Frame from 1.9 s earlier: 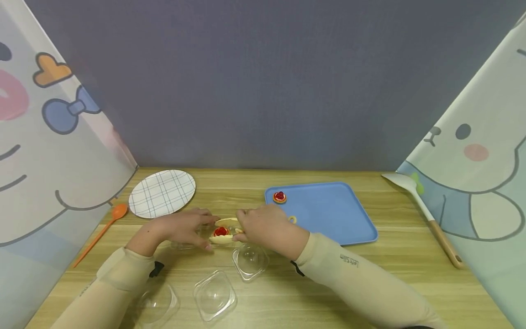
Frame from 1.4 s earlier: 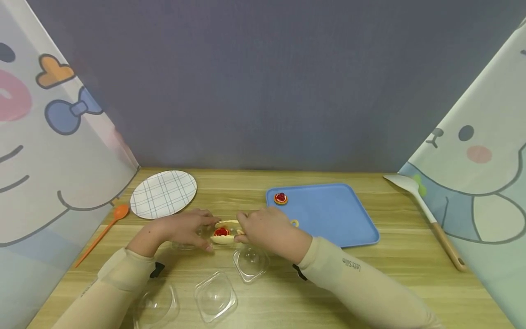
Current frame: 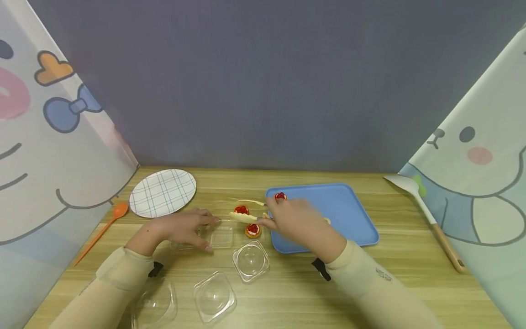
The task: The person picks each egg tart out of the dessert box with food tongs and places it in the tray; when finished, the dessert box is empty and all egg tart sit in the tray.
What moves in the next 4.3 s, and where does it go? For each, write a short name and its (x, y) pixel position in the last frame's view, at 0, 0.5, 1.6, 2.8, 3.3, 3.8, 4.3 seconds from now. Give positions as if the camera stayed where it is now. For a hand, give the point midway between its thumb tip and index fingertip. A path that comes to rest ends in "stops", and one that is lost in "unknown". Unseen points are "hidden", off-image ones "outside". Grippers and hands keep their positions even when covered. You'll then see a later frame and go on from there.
cream food tongs: (260, 213) (299, 193) (312, 198) (311, 197) (295, 212) (277, 226) (271, 229)
egg tart with red topping: (241, 211) (282, 190) (299, 196) stops
left hand: (213, 241) (214, 240) (213, 240) (211, 239) (223, 230) (240, 229) (249, 233)
right hand: (265, 220) (307, 202) (320, 203) (320, 205) (302, 221) (285, 234) (279, 239)

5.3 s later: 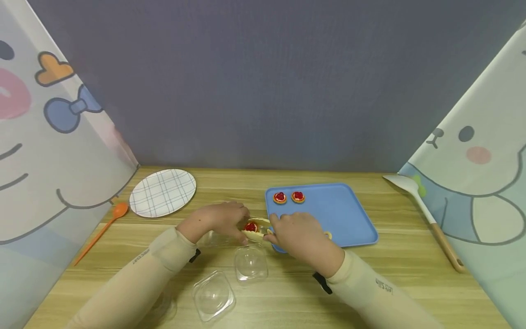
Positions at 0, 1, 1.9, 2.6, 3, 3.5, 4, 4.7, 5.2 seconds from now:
cream food tongs: (265, 229) (271, 226) (296, 213) (307, 211) (307, 210) (306, 211) (310, 213) (369, 199) (396, 207)
egg tart with red topping: (251, 228) (255, 223) (280, 210) (292, 208) stops
right hand: (272, 239) (279, 235) (303, 220) (315, 219) (315, 220) (315, 222) (318, 220) (380, 206) (412, 217)

